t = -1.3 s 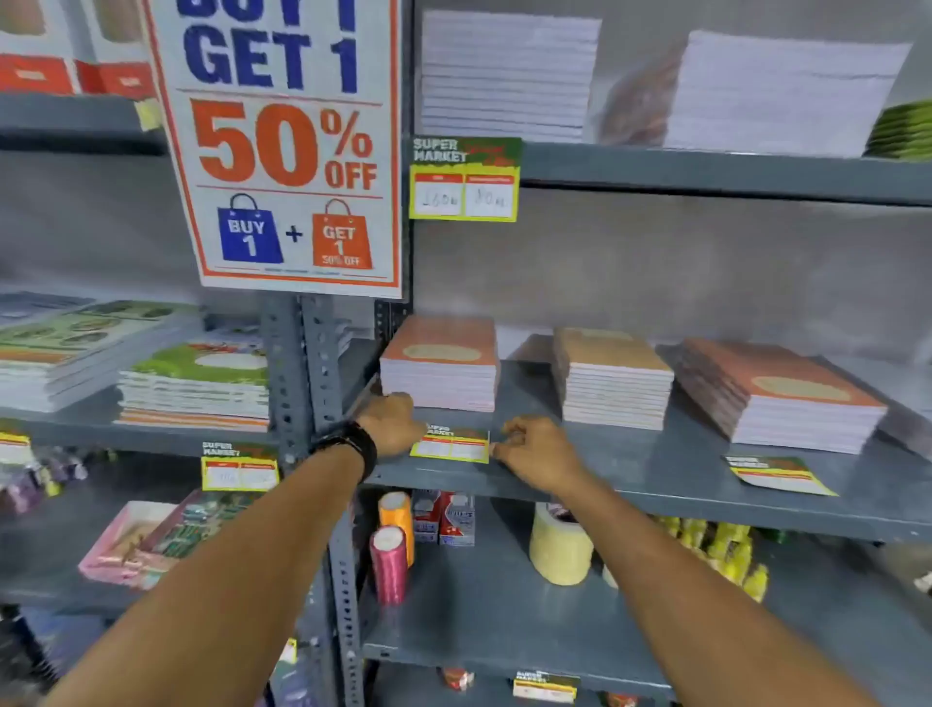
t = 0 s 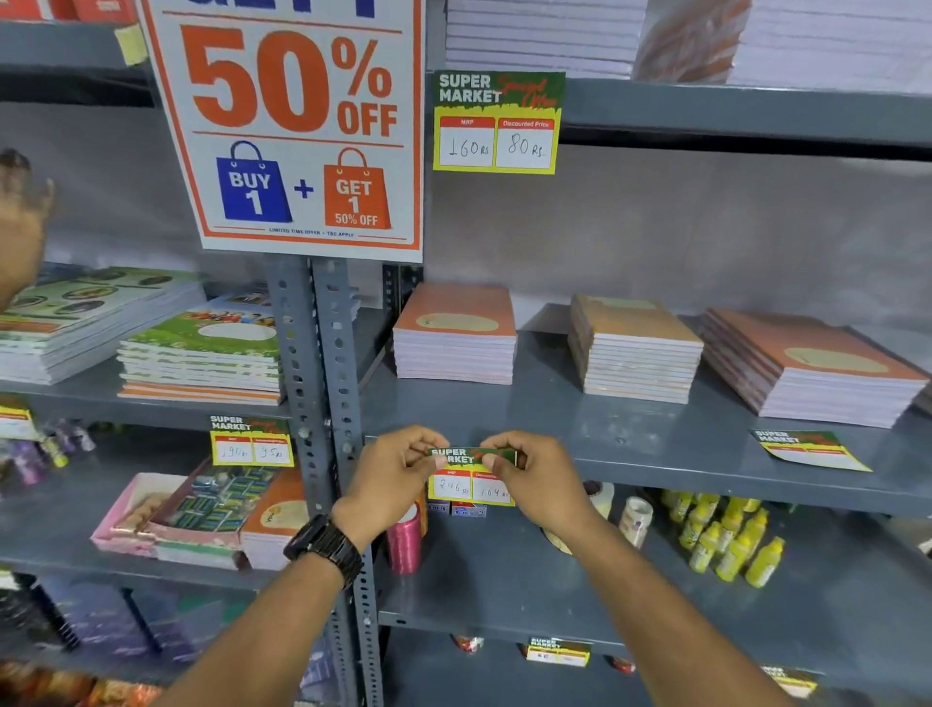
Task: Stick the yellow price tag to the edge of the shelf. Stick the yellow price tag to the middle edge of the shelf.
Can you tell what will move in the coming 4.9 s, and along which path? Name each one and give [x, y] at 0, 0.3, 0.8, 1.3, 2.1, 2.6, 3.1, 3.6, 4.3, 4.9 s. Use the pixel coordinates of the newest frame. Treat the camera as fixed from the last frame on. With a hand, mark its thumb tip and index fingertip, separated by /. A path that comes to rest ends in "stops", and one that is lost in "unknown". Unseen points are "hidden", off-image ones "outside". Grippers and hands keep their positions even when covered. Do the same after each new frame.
yellow price tag: [472, 478] [460, 476] [453, 469] [454, 469] [462, 465] [452, 468] stops
yellow price tag: [811, 449] [811, 449] [811, 449] [811, 449] [811, 449] [811, 449] [806, 449] [808, 446] [823, 505] [820, 502]
left hand: [440, 461]/[448, 451] [432, 460]/[438, 454] [426, 455]/[435, 449] [434, 456]/[435, 432] [492, 520]/[472, 452] [555, 519]/[551, 455] [768, 431]/[749, 415] [802, 436]/[794, 423] [818, 494]/[816, 488] [815, 484]/[810, 477]
right hand: [486, 457]/[479, 453] [480, 460]/[477, 455] [477, 455]/[485, 459] [479, 457]/[495, 456] [516, 466]/[523, 455] [586, 476]/[585, 470] [847, 456]/[842, 441] [833, 449]/[826, 435] [849, 501]/[847, 499] [855, 499]/[860, 497]

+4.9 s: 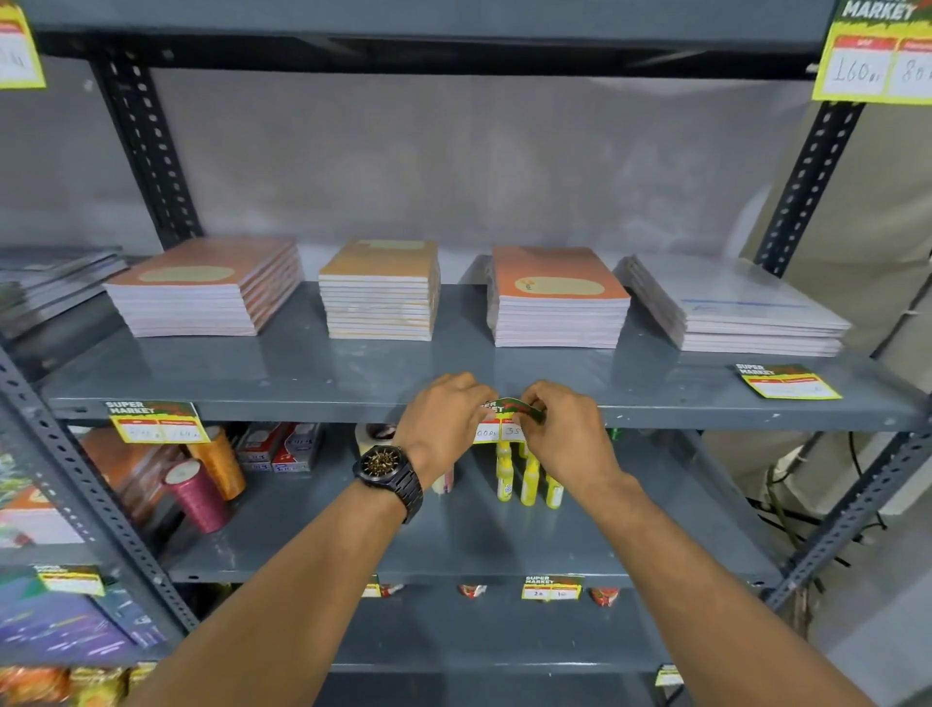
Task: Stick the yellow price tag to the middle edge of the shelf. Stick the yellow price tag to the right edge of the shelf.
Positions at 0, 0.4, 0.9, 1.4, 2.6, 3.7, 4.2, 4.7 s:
yellow price tag: [502, 421] [498, 424] [497, 421] [516, 424] [536, 426] stops
yellow price tag: [788, 382] [788, 382] [788, 382] [788, 382] [765, 374] [774, 434] [770, 430] [755, 430]
left hand: [487, 405]/[492, 399] [483, 406]/[481, 399] [466, 408]/[462, 395] [513, 424]/[507, 386] [741, 364]/[732, 351] [781, 423]/[781, 415] [773, 413]/[773, 409] [761, 417]/[756, 401]
right hand: [524, 415]/[526, 413] [527, 428]/[516, 409] [516, 471]/[498, 420] [685, 404]/[684, 377] [798, 361]/[844, 356] [814, 426]/[814, 423] [809, 420]/[809, 415] [817, 456]/[796, 418]

